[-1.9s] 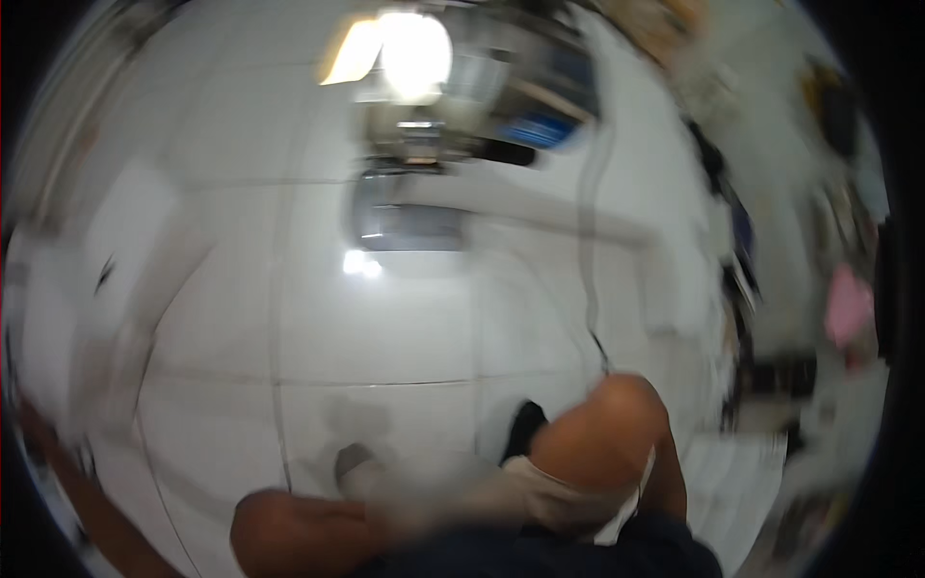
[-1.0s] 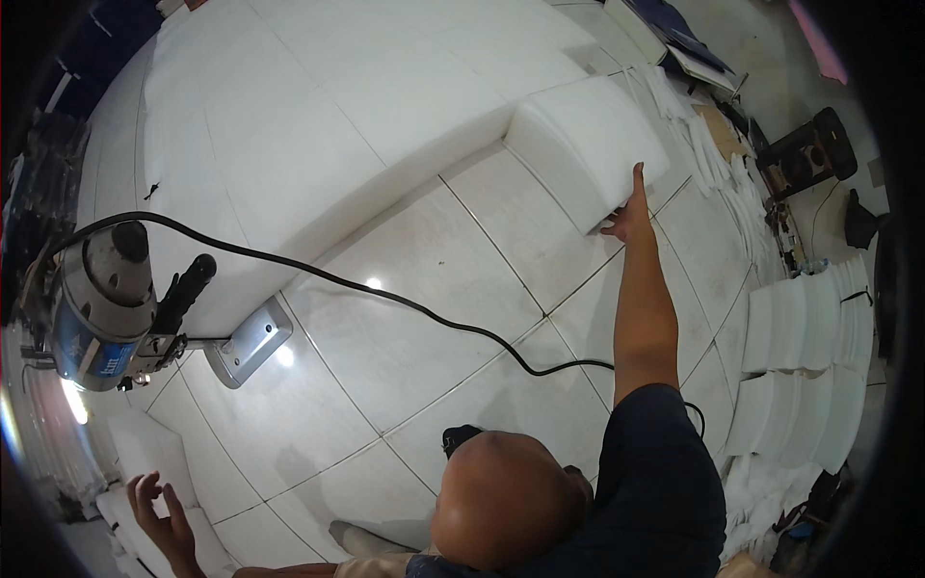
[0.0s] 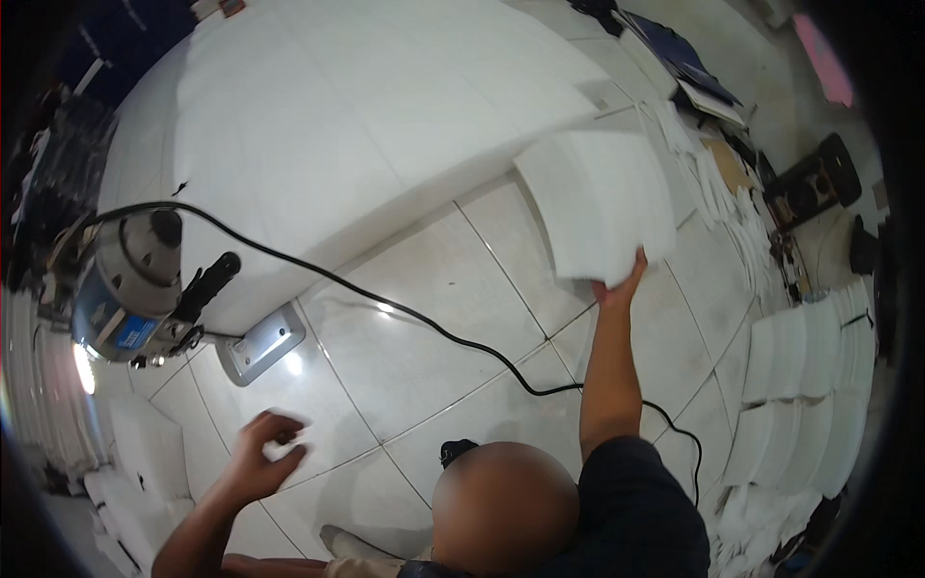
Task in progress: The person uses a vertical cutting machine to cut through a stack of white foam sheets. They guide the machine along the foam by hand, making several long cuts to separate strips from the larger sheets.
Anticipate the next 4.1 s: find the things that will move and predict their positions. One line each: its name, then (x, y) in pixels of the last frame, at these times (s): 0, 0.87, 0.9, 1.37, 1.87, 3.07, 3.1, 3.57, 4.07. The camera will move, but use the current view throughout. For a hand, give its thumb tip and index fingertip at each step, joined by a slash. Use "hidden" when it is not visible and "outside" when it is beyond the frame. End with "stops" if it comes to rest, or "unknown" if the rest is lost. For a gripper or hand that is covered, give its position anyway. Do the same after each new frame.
small stack of cut white foam sheets: (600, 202) (544, 278) (543, 280) (596, 253) hidden (123, 432) stops
left hand: (305, 451)/(301, 428) (530, 309)/(468, 299) (527, 310)/(469, 295) (551, 370)/(439, 232) unknown
right hand: (642, 247)/(622, 233) (588, 332)/(564, 322) (588, 334)/(565, 324) (685, 346)/(680, 313) unknown

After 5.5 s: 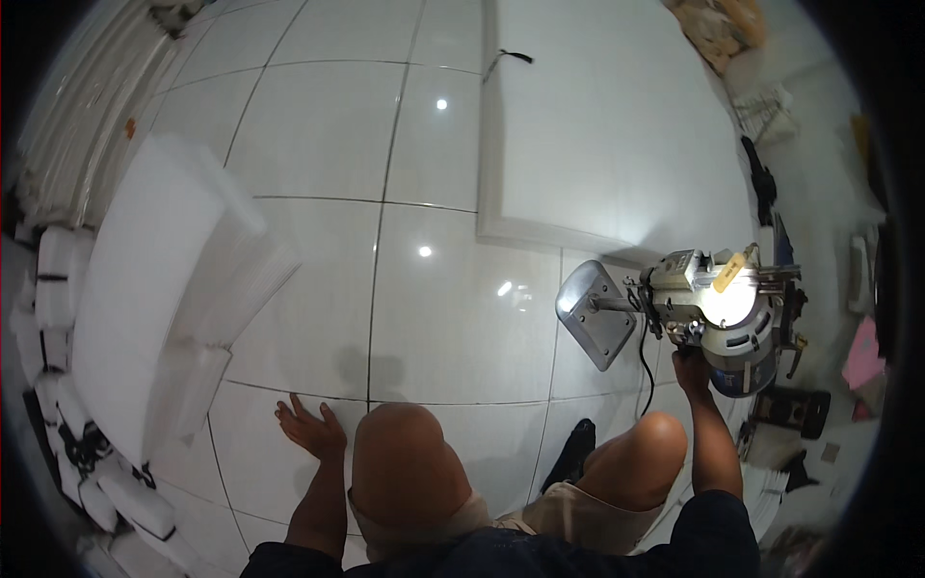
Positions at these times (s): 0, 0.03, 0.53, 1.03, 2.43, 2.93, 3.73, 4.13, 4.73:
vertical cutting machine: (715, 315) (714, 315) (703, 325) (699, 331) (701, 328) (707, 334) (702, 295) (707, 289) (707, 289)
black power cord: (649, 379) (649, 379) (649, 379) (649, 379) (649, 379) (649, 379) (649, 379) (656, 425) (639, 460)
left hand: (321, 408)/(291, 398) (320, 408)/(289, 398) (296, 388)/(268, 382) (272, 301)/(270, 321) (674, 374)/(681, 410) (529, 79)/(533, 80) (492, 148)/(477, 163) (482, 149)/(472, 166) (469, 142)/(454, 152)
right hand: (675, 356)/(686, 347) (675, 358)/(685, 349) (645, 361)/(648, 349) (633, 357)/(652, 340) (655, 365)/(658, 352) (655, 366)/(672, 352) (633, 321)/(649, 302) (666, 376)/(665, 369) (629, 468)/(624, 471)

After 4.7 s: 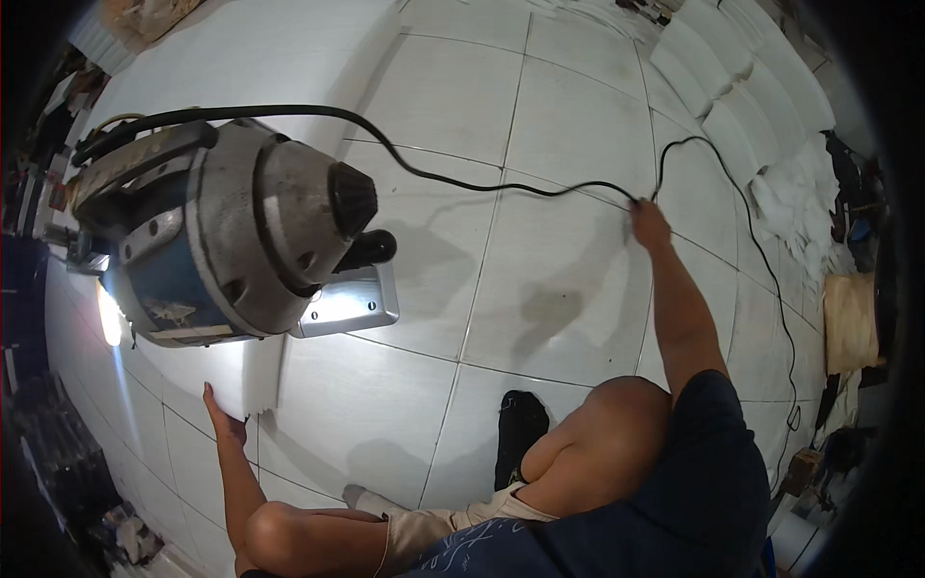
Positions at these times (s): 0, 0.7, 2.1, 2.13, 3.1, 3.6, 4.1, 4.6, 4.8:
vertical cutting machine: (217, 231) (217, 231) (235, 261) (228, 264) (215, 274) (194, 284) (210, 267) (228, 266) (229, 260)
black power cord: (622, 191) (529, 226) (339, 372) stops
left hand: (205, 385)/(223, 379) (209, 380)/(231, 374) (247, 311)/(212, 290) (247, 310)/(212, 289) (256, 315)/(217, 290) (258, 320)/(219, 296) (269, 327)/(228, 300) (291, 331)/(247, 302) (302, 332)/(255, 303)
right hand: (631, 204)/(635, 206) (547, 248)/(555, 230) (350, 312)/(339, 276) (345, 315)/(333, 279) (314, 314)/(321, 288) (293, 313)/(305, 297) (303, 308)/(312, 276) (310, 306)/(320, 277) (310, 305)/(321, 276)

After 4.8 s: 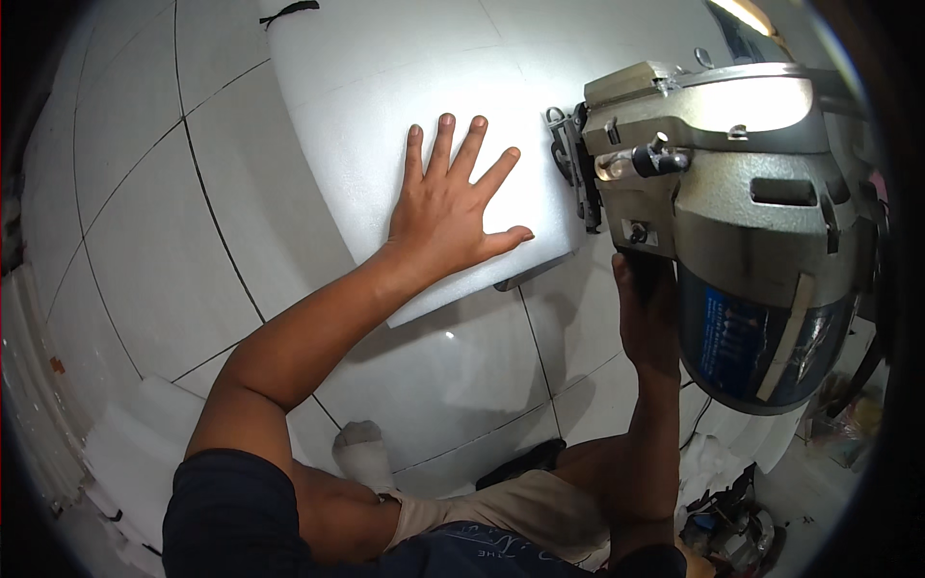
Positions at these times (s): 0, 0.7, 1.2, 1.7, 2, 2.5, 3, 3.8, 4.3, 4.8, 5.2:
vertical cutting machine: (737, 217) (737, 200) (721, 168) (693, 132) (672, 108) (681, 237) (696, 347) (696, 279) (676, 268) (671, 292) (670, 291)
black power cord: (778, 424) (778, 424) (778, 424) (778, 424) (778, 424) (778, 424) (778, 424) (778, 424) (778, 424) (648, 388) (628, 420)
left hand: (524, 237)/(514, 154) (540, 288)/(538, 214) (549, 308)/(546, 241) (553, 317)/(547, 254) (533, 287)/(528, 240) (509, 257)/(501, 216) (513, 253)/(503, 210) (474, 382)/(474, 368) (527, 409)/(528, 391) (613, 364)/(613, 339) (599, 429)/(609, 419)
right hand: (619, 259)/(627, 242) (616, 253)/(636, 244) (605, 228)/(630, 213) (598, 207)/(626, 188) (590, 218)/(613, 190) (608, 314)/(619, 297) (628, 390)/(641, 380) (637, 332)/(656, 314) (626, 332)/(627, 308) (615, 320)/(611, 307) (630, 322)/(617, 311)

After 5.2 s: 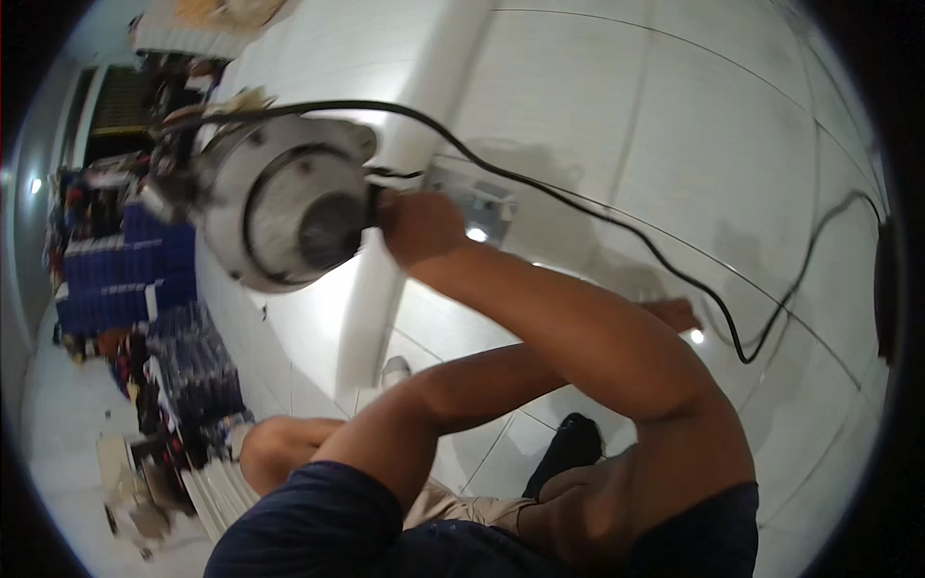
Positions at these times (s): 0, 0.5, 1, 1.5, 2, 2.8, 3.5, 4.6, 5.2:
vertical cutting machine: (275, 199) (320, 167) (412, 125) (428, 114) (428, 119) (420, 104) (391, 91) (419, 90) (409, 102)
left hand: (654, 350)/(669, 321) (399, 379)/(385, 369) (329, 234)/(320, 221) (380, 206)/(362, 171) unknown
right hand: (387, 211)/(393, 212) (415, 223)/(428, 211) (454, 225)/(452, 177) (457, 223)/(450, 195) (442, 224)/(455, 203) (437, 217)/(450, 182) (421, 206)/(432, 161) (444, 206)/(465, 180) (429, 205)/(445, 175)

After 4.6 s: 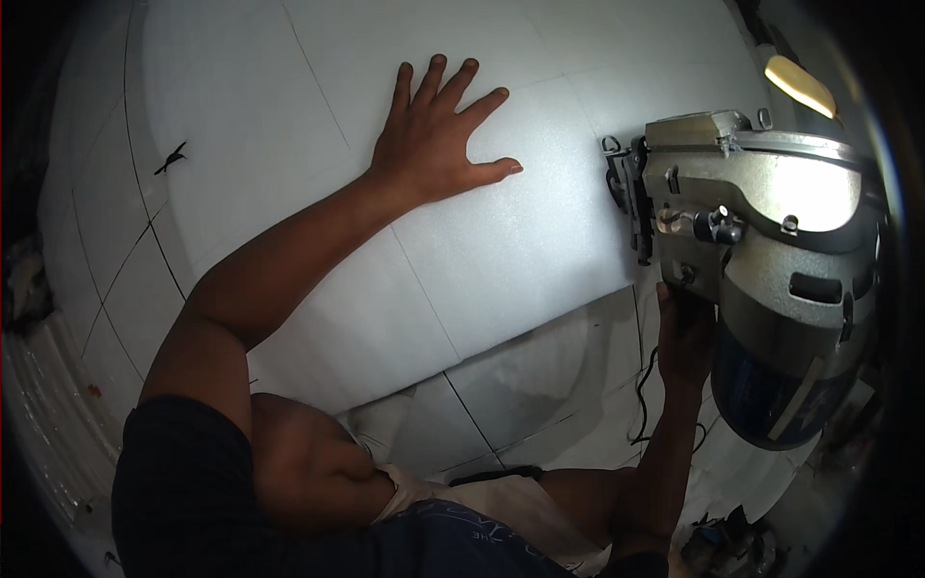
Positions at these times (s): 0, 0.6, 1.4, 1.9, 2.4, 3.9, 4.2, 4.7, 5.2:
vertical cutting machine: (766, 260) (757, 253) (755, 215) (762, 180) (745, 217) (722, 344) (727, 339) (720, 355) (719, 324)
right hand: (661, 292)/(678, 283) (651, 273)/(671, 258) (643, 237)/(681, 220) (659, 235)/(696, 217) (652, 299)/(671, 269) (661, 358)/(678, 356) (669, 353)/(686, 350) (665, 367)/(679, 355) (670, 353)/(680, 338)

